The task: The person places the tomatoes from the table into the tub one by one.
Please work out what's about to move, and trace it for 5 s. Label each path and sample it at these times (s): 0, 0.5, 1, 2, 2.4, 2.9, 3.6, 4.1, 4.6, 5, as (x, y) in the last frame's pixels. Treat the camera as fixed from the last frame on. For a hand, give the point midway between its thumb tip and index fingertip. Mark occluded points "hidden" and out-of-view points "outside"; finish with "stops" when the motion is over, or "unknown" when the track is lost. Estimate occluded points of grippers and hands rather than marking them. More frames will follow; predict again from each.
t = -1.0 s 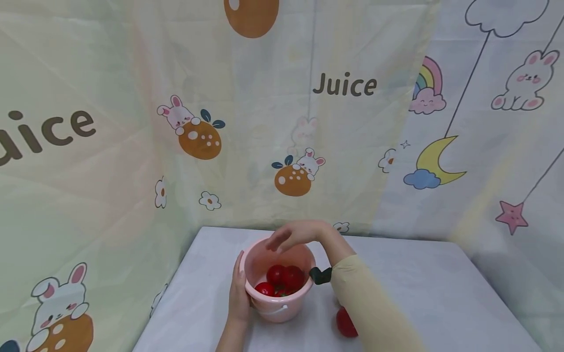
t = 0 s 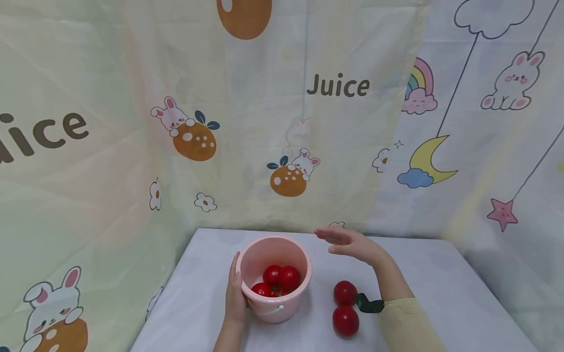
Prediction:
red tomato: (345, 293) (345, 293) (345, 293) (345, 293) (345, 291) (346, 282) (340, 263) (328, 245) (309, 239) (293, 246)
right hand: (325, 242) (344, 261) (351, 279) (347, 289) (348, 288) (349, 278) (344, 260) (331, 243) (311, 236) (293, 242)

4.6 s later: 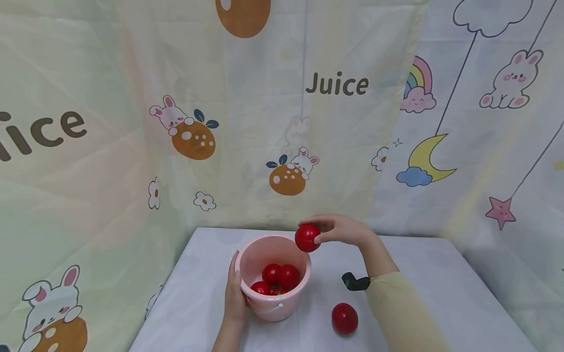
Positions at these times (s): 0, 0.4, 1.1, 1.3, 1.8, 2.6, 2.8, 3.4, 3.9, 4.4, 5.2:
red tomato: (308, 238) (292, 244) (274, 260) (273, 261) (270, 272) stops
red tomato: (345, 318) (345, 318) (345, 318) (345, 318) (345, 318) (345, 318) (345, 318) (345, 318) (345, 319) (343, 292) (308, 251)
right hand: (310, 234) (292, 241) (272, 258) (271, 259) (275, 255) (330, 266) (342, 289) (345, 312) (345, 314) (345, 289) (308, 249)

